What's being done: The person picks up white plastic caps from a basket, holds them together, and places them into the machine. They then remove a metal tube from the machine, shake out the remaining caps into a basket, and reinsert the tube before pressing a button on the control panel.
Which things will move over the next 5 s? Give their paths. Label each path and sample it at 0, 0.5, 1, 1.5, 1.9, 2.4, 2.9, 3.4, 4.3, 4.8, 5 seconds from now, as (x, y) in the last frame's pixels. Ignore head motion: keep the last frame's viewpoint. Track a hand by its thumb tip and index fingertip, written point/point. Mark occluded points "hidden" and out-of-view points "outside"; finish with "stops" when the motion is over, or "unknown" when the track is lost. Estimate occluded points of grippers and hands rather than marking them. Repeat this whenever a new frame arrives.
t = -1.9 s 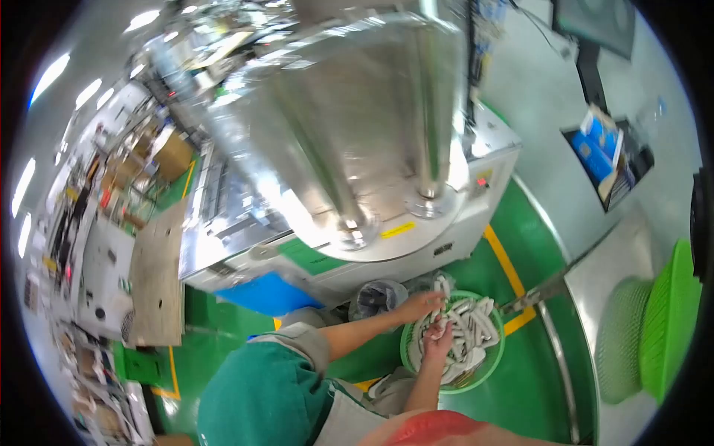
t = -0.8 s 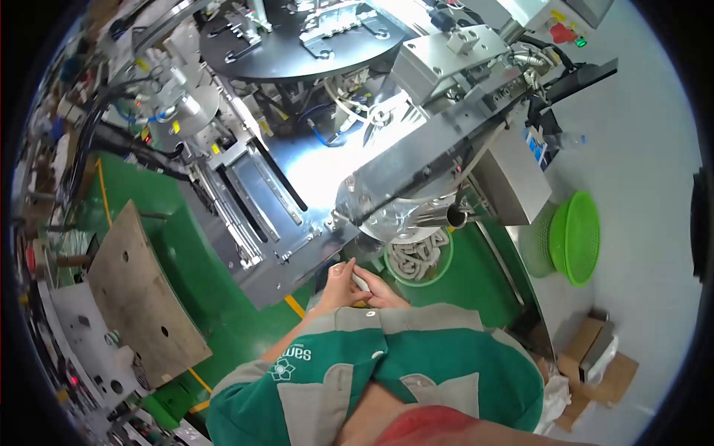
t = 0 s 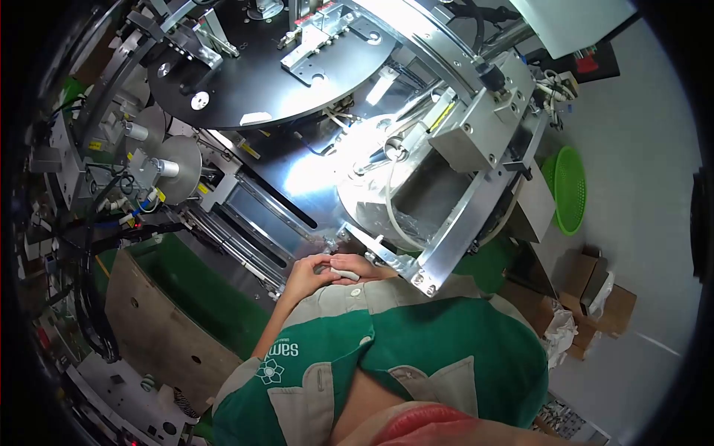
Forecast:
stack of white plastic caps: (345, 273) (332, 268) (321, 263) (319, 272) (327, 281) (414, 293) (431, 288) (435, 286) (440, 300) (394, 296) (378, 292)
left hand: (336, 277)/(333, 260) (325, 271)/(321, 257) (321, 266)/(317, 252) (325, 278)/(321, 264) (325, 284)/(323, 273) (405, 291)/(402, 281) (420, 286)/(417, 278) (430, 289)/(427, 277) (435, 307)/(432, 292) (391, 306)/(388, 289) (371, 302)/(367, 286)
right hand: (333, 262)/(324, 263) (326, 257)/(313, 260) (327, 258)/(321, 262) (324, 269)/(323, 272) (340, 287)/(333, 285) (432, 299)/(421, 299) (450, 293)/(441, 298) (446, 291)/(437, 292) (447, 301)/(438, 294) (397, 294)/(391, 289) (381, 295)/(375, 289)

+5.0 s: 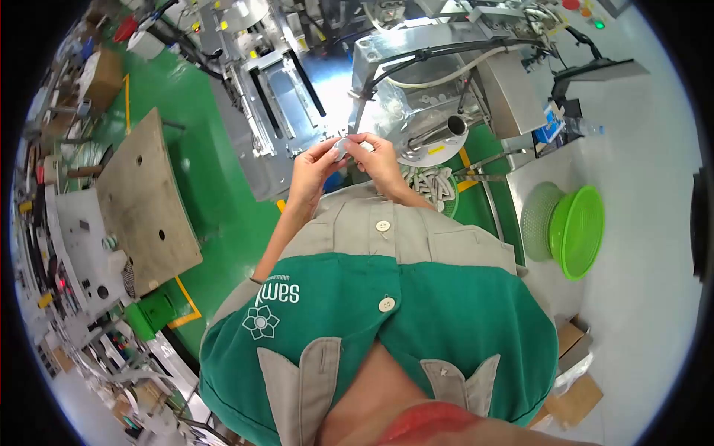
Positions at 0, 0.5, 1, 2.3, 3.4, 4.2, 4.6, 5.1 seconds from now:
stack of white plastic caps: (347, 146) (356, 148) (353, 152) (352, 149) (368, 154) (429, 202) (414, 190) (359, 175)
left hand: (335, 151)/(340, 141) (340, 149)/(342, 140) (334, 155)/(338, 147) (329, 155)/(337, 142) (327, 177)/(328, 173) (373, 173)/(374, 169) (383, 174)/(384, 169) (339, 177)/(343, 168)
right hand: (348, 144)/(346, 143) (357, 150)/(355, 147) (359, 153)/(356, 152) (363, 150)/(359, 150) (374, 155)/(372, 155) (432, 203)/(428, 202) (415, 191)/(412, 190) (360, 178)/(359, 176)

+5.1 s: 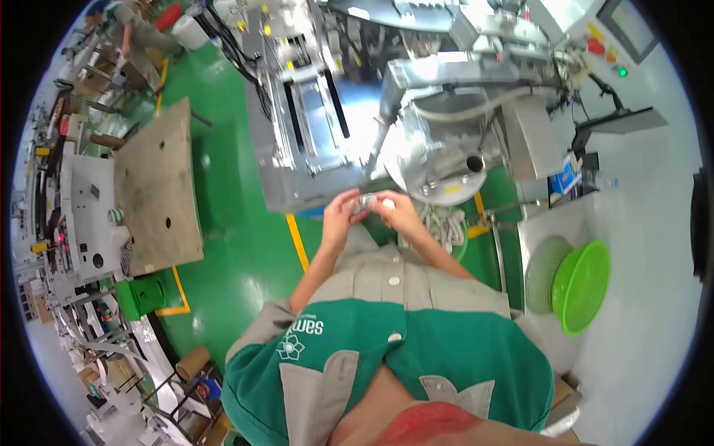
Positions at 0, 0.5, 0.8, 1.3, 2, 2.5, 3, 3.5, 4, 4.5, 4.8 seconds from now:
stack of white plastic caps: (371, 202) (340, 162) (340, 156) (323, 178) (348, 164) (344, 164) (335, 150) (322, 147) (309, 135) (319, 126) (323, 124)
left hand: (352, 201)/(357, 192) (326, 153)/(332, 147) (324, 147)/(337, 146) (317, 173)/(320, 171) (288, 179)/(290, 169) (285, 177)/(282, 166) (327, 147)/(328, 136) (316, 144)/(318, 135) (308, 139)/(308, 126) (306, 129)/(313, 117) (312, 119)/(325, 120)
right hand: (372, 204)/(371, 203) (339, 162)/(341, 160) (336, 156)/(339, 157) (318, 176)/(322, 171) (335, 159)/(333, 164) (339, 146)/(328, 146) (332, 126)/(318, 128) (329, 125)/(310, 140) (315, 128)/(310, 143) (311, 124)/(312, 125) (315, 122)/(320, 119)

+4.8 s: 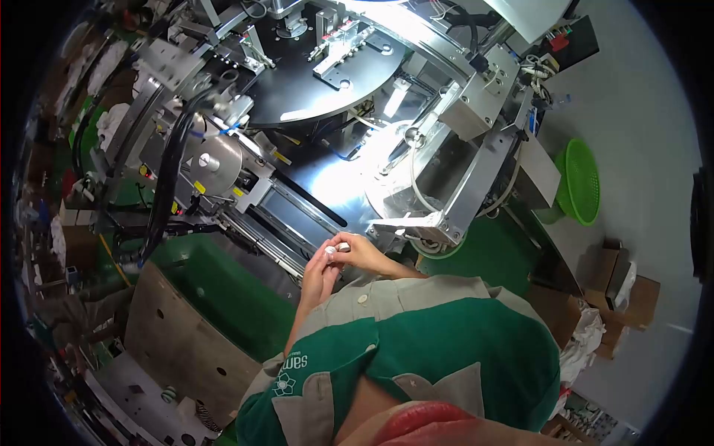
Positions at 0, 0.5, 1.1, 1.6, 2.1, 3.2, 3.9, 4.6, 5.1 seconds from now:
stack of white plastic caps: (336, 249) (330, 235) (326, 237) (333, 240) (335, 244) (348, 258) (431, 257) (461, 260) (441, 273)
left hand: (324, 252)/(331, 240) (320, 238)/(328, 231) (319, 241)/(320, 233) (326, 246)/(322, 240) (328, 250)/(329, 242) (340, 261)/(338, 256) (396, 279)/(397, 278) (416, 262)/(415, 254) (432, 282)/(429, 273)
right hand: (331, 255)/(328, 246) (330, 242)/(325, 228) (331, 237)/(331, 232) (338, 238)/(335, 238) (340, 246)/(336, 244) (357, 256)/(353, 259) (437, 257)/(431, 257) (464, 260)/(458, 260) (446, 275)/(440, 274)

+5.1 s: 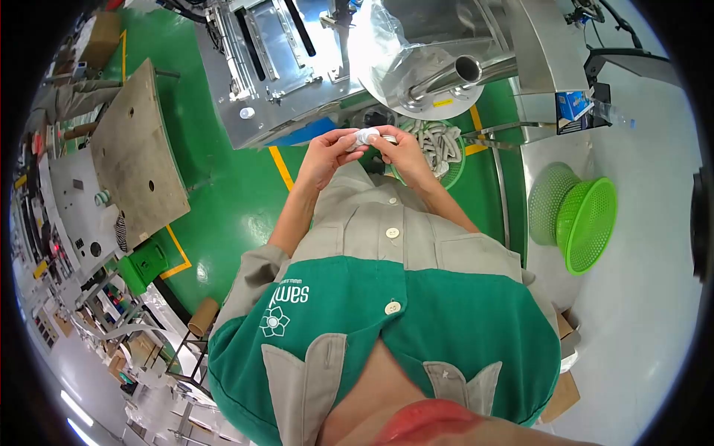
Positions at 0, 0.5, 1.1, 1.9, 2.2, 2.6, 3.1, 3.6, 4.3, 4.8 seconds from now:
stack of white plastic caps: (369, 136) (366, 141) (361, 140) (331, 122) (290, 105) (293, 89) (292, 77) (280, 76) (269, 40) (267, 37)
left hand: (351, 137)/(358, 131) (348, 139)/(355, 133) (342, 136)/(353, 130) (316, 111)/(320, 101) (278, 97)/(281, 89) (231, 118)/(227, 110) (222, 111)/(212, 96) (266, 76)/(266, 60) (257, 38)/(260, 22) (254, 41)/(260, 13)
right hand: (372, 137)/(368, 136) (369, 142)/(363, 138) (365, 142)/(359, 138) (322, 125)/(324, 111) (279, 108)/(279, 95) (289, 58)/(269, 79) (301, 48)/(266, 58) (286, 52)/(264, 63) (283, 26)/(268, 41) (272, 30)/(269, 37)

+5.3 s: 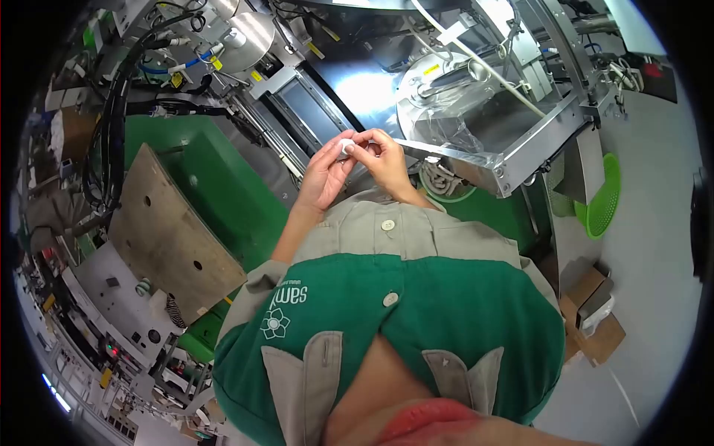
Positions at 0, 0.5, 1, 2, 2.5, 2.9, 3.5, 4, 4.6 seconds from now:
stack of white plastic caps: (347, 147) (353, 146) (360, 160) (515, 235) (512, 255) (520, 235) (499, 226) (451, 221) (411, 215)
left hand: (336, 142)/(349, 134) (340, 146)/(343, 140) (353, 160)/(351, 154) (464, 204)/(463, 198) (450, 147)/(447, 144) (471, 168)/(470, 165) (495, 228)/(495, 217) (438, 227)/(437, 217) (400, 217)/(398, 208)
right hand: (351, 148)/(357, 142) (361, 143)/(362, 138) (364, 163)/(362, 158) (517, 239)/(512, 235) (514, 256)/(512, 255) (520, 239)/(517, 236) (507, 230)/(501, 221) (457, 221)/(452, 215) (417, 219)/(411, 211)

